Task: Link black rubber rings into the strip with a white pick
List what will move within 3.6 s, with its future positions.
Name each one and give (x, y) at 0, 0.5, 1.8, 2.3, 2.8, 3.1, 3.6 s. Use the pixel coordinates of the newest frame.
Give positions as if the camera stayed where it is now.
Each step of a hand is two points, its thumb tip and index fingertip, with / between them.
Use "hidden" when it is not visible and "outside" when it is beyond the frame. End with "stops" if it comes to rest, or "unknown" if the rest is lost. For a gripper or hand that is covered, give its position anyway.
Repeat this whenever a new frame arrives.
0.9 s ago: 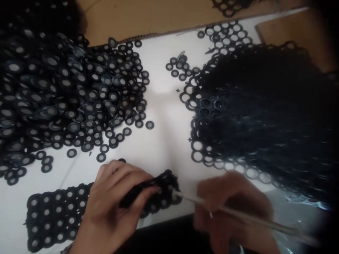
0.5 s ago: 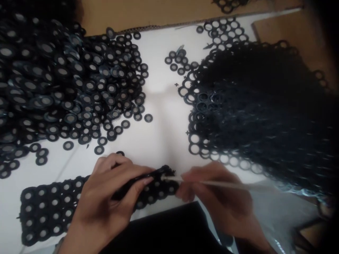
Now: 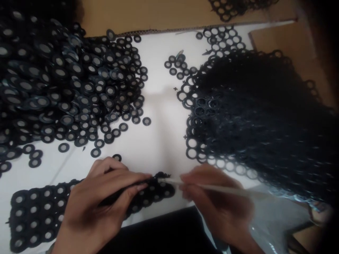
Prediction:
white pick: (222, 189) (223, 202) (267, 206) (259, 205) (253, 204) (240, 205) (241, 190)
black rubber ring strip: (132, 187) (131, 186) (149, 181) (154, 179) (154, 179) (153, 178) (147, 178)
left hand: (138, 179)/(150, 174) (137, 179)/(150, 175) (164, 184)/(161, 170) (168, 180)/(170, 170) (169, 178)/(172, 163) (168, 177)/(172, 164) (166, 179)/(166, 165)
right hand: (189, 185)/(182, 181) (184, 190)/(178, 185) (221, 188)/(216, 189) unknown

